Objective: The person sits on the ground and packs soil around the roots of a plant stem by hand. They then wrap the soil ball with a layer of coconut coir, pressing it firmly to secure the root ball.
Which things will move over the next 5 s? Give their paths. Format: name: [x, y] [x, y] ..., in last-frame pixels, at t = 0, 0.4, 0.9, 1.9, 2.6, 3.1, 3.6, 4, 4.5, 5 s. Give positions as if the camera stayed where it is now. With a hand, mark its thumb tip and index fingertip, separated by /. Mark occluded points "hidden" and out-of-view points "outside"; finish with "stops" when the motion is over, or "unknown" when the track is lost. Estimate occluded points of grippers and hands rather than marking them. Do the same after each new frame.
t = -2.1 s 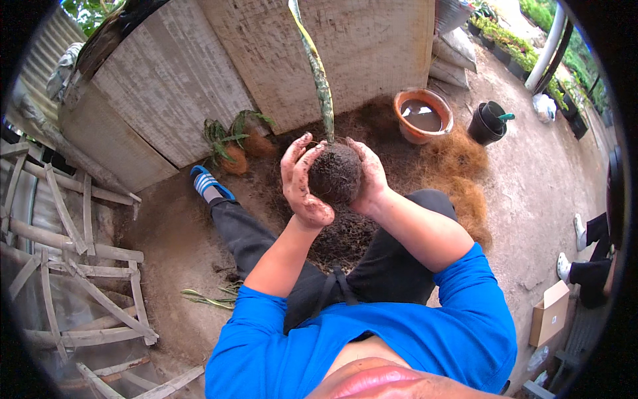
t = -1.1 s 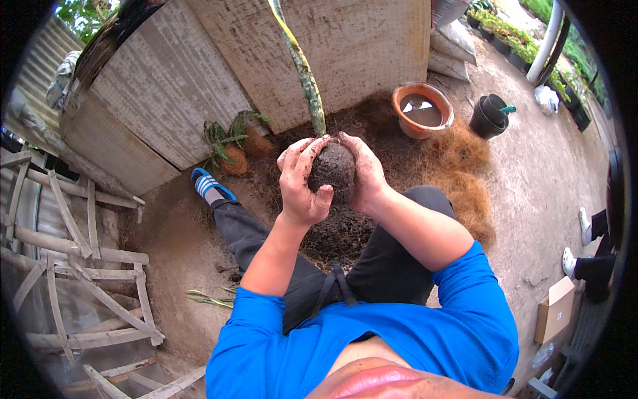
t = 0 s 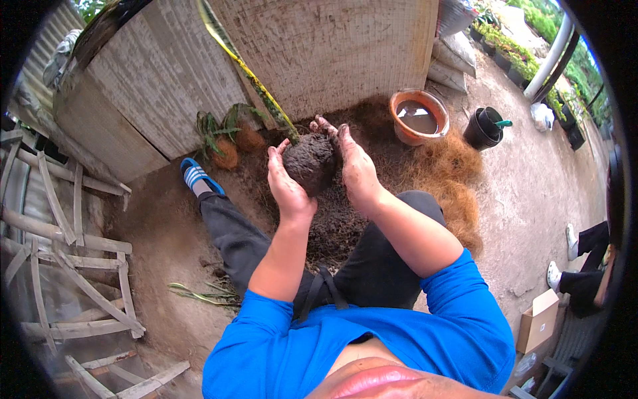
soil root ball with snake plant leaf: [310, 164] [308, 167] [308, 165] [332, 164] [344, 163] [303, 165] [221, 176] [208, 186] [215, 187] [224, 178]
left hand: [266, 151]/[290, 138] [272, 143]/[301, 138] [277, 142]/[305, 134] [294, 135]/[321, 131] [301, 132]/[322, 126] [261, 140]/[282, 136] [197, 156]/[219, 146] [182, 175]/[194, 162] [189, 172]/[207, 162] [198, 161]/[218, 154]
right hand: [347, 126]/[317, 123] [328, 142]/[317, 126] [330, 141]/[321, 121] [360, 151]/[349, 133] [376, 145]/[364, 125] [308, 123]/[310, 118] [379, 117]/[386, 120] [337, 181]/[345, 177] [338, 210]/[349, 203] [324, 219]/[345, 209]

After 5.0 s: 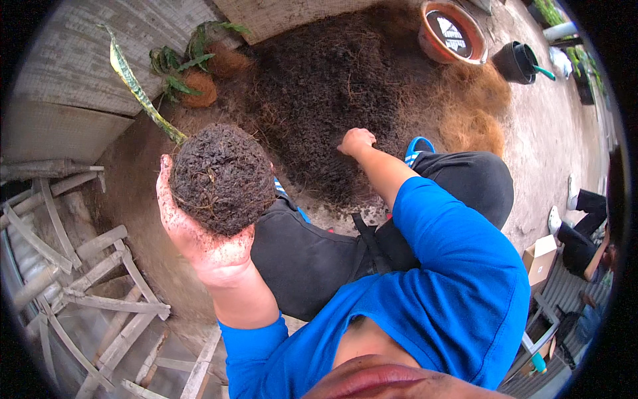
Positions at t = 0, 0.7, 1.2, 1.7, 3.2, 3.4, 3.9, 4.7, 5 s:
soil root ball with snake plant leaf: [222, 179] [242, 165] [236, 170] [232, 164] [292, 92] [302, 88] [298, 79] [312, 84] [314, 85]
left hand: [164, 164]/[197, 138] [182, 144]/[221, 121] [178, 150]/[213, 126] [176, 149]/[202, 123] [230, 90]/[264, 59] [240, 91]/[264, 66] [243, 78]/[275, 44] [257, 69]/[290, 49] [250, 63]/[286, 44]
right hand: [339, 148]/[362, 133] [340, 151]/[353, 136] [336, 142]/[338, 138] [327, 87]/[321, 98] [365, 53]/[321, 39] [363, 53]/[324, 38] [353, 34]/[314, 14] [353, 45]/[320, 35] [375, 36]/[317, 30]

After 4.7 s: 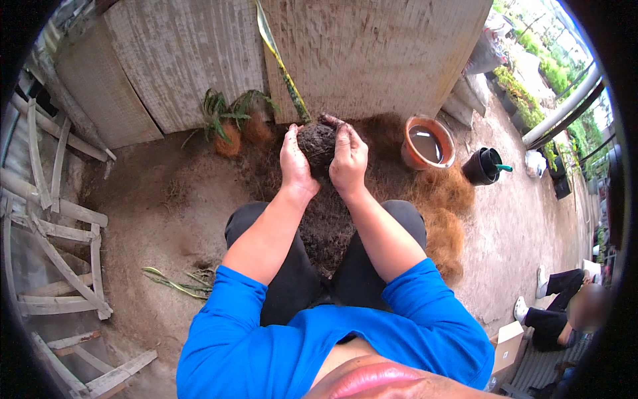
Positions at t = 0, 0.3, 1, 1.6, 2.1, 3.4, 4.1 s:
soil root ball with snake plant leaf: [317, 144] [317, 145] [317, 145] [333, 143] [341, 149] [376, 152] [348, 151]
left hand: [291, 127]/[311, 123] [288, 122]/[310, 120] [290, 126]/[311, 123] [302, 118]/[321, 110] [326, 142]/[322, 111] [344, 119]/[371, 116] [318, 116]/[328, 117]
right hand: [343, 125]/[329, 118] [354, 122]/[328, 116] [349, 134]/[333, 119] [369, 129]/[346, 118] [368, 118]/[339, 115] [411, 131]/[387, 122] [378, 126]/[357, 125]

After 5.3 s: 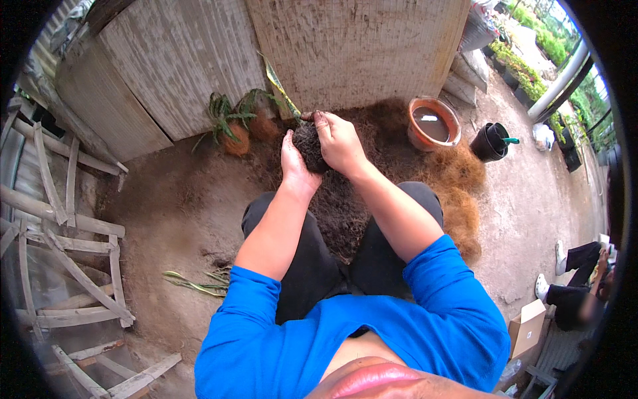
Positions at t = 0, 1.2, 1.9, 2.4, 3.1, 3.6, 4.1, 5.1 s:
soil root ball with snake plant leaf: [310, 145] [294, 153] [255, 152] [235, 164] [242, 157] [245, 159] [260, 147] [296, 143]
left hand: [292, 130]/[314, 119] [269, 133]/[297, 125] [239, 143]/[265, 124] [214, 161]/[233, 138] [223, 152]/[240, 134] [221, 152]/[240, 133] [233, 142]/[252, 125] [261, 138]/[291, 121]
right hand: [318, 114]/[310, 117] [309, 123]/[309, 122] [369, 159]/[371, 164] [349, 202]/[351, 200] [325, 212]/[328, 210] [334, 185]/[330, 191] [327, 121]/[323, 118] [322, 115]/[317, 103]

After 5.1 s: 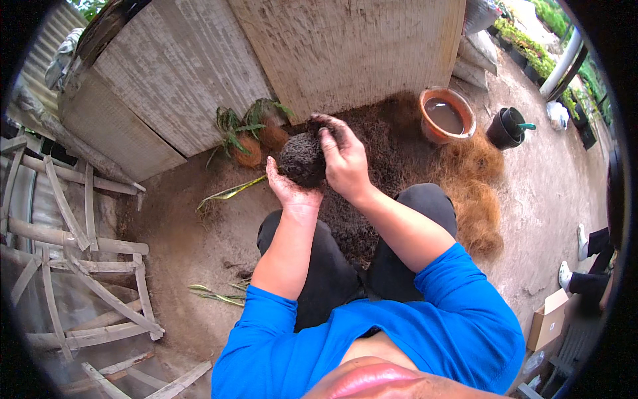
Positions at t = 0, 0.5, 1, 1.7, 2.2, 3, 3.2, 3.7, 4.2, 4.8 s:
soil root ball with snake plant leaf: [303, 160] [294, 160] [308, 163] [302, 164] [297, 168] [288, 167] [284, 175] [298, 163] [298, 169] [297, 163]
left hand: [268, 157]/[297, 135] [266, 156]/[297, 131] [293, 145]/[309, 132] [289, 148]/[307, 134] [277, 157]/[297, 138] [266, 159]/[286, 148] [263, 166]/[285, 156] [282, 150]/[296, 144] [277, 157]/[296, 150] [270, 156]/[290, 142]
right hand: [326, 130]/[319, 118] [303, 140]/[295, 123] [312, 142]/[300, 133] [307, 155]/[300, 134] [299, 165]/[292, 139] [394, 141]/[394, 139] [402, 125]/[407, 113] unknown

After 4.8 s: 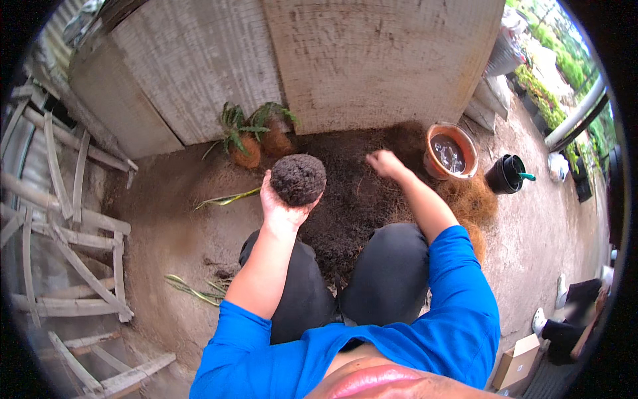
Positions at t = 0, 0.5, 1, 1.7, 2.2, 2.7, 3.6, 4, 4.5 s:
soil root ball with snake plant leaf: [298, 180] [301, 178] [304, 177] [302, 179] [303, 189] [327, 190] [315, 188] stops
left hand: [272, 167]/[295, 157] [276, 168]/[296, 155] [280, 166]/[296, 153] [280, 164]/[296, 151] [284, 166]/[309, 147] [299, 170]/[329, 159] [290, 169]/[316, 162] [292, 171]/[317, 168] [288, 165]/[312, 162]
right hand: [369, 155]/[373, 160] [287, 134]/[296, 146] [284, 147]/[300, 145] [274, 147]/[290, 145] [286, 169]/[282, 140] [342, 161]/[323, 137] [316, 186]/[319, 154] [313, 184]/[311, 172] [318, 181]/[312, 164]

